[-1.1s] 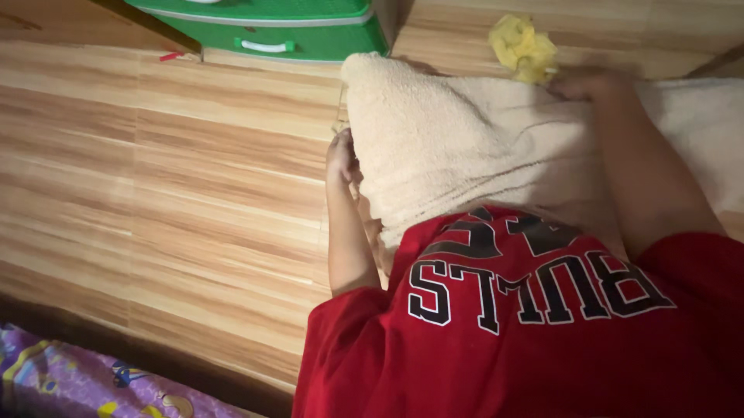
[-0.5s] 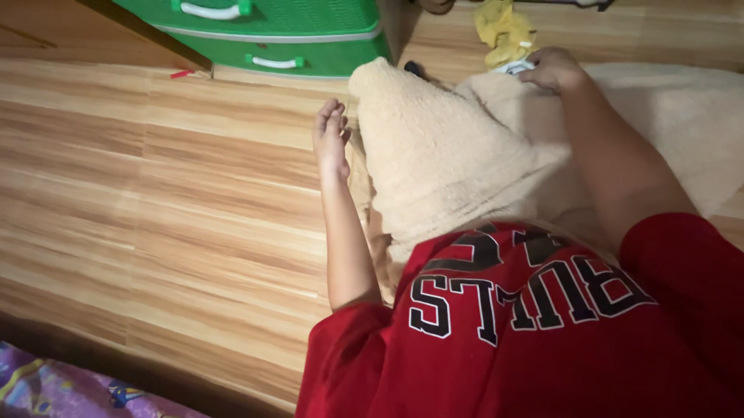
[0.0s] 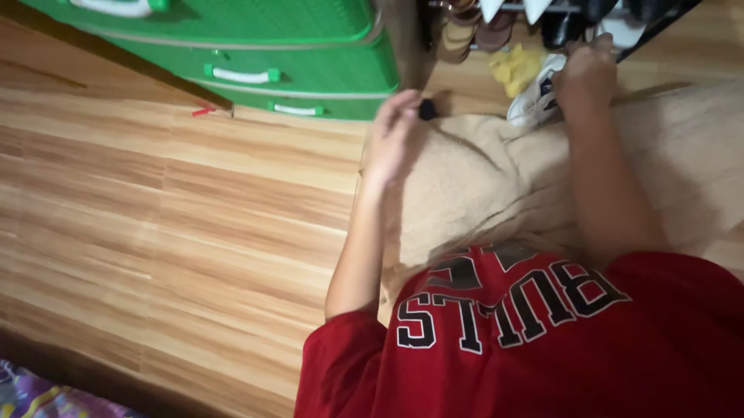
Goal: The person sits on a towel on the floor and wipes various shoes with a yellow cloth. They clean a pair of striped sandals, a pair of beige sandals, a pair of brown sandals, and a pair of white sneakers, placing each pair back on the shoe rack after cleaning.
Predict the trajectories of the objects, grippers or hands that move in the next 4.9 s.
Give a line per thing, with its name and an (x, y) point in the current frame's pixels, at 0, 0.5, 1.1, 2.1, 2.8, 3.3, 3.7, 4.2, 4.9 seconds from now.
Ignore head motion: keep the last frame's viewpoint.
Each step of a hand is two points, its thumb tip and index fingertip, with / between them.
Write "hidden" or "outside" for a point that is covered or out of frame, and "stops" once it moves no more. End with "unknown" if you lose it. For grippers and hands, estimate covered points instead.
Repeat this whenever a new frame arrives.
white sneaker with navy stripe: (537, 95) (557, 92) (526, 69) (509, 22) (502, 28) (498, 39) (512, 37) (507, 42) (505, 34)
yellow cloth: (515, 69) (515, 69) (515, 69) outside (555, 11) (539, 17) outside outside outside
left hand: (412, 110)/(412, 93) (544, 64)/(552, 65) (514, 26)/(542, 37) outside (466, 5)/outside (468, 4)/outside outside outside outside
right hand: (562, 74)/(567, 50) (595, 57)/(582, 32) (569, 57)/(565, 35) (580, 8)/outside (569, 40)/(567, 16) (545, 32)/(547, 4) (557, 32)/outside (564, 2)/outside outside

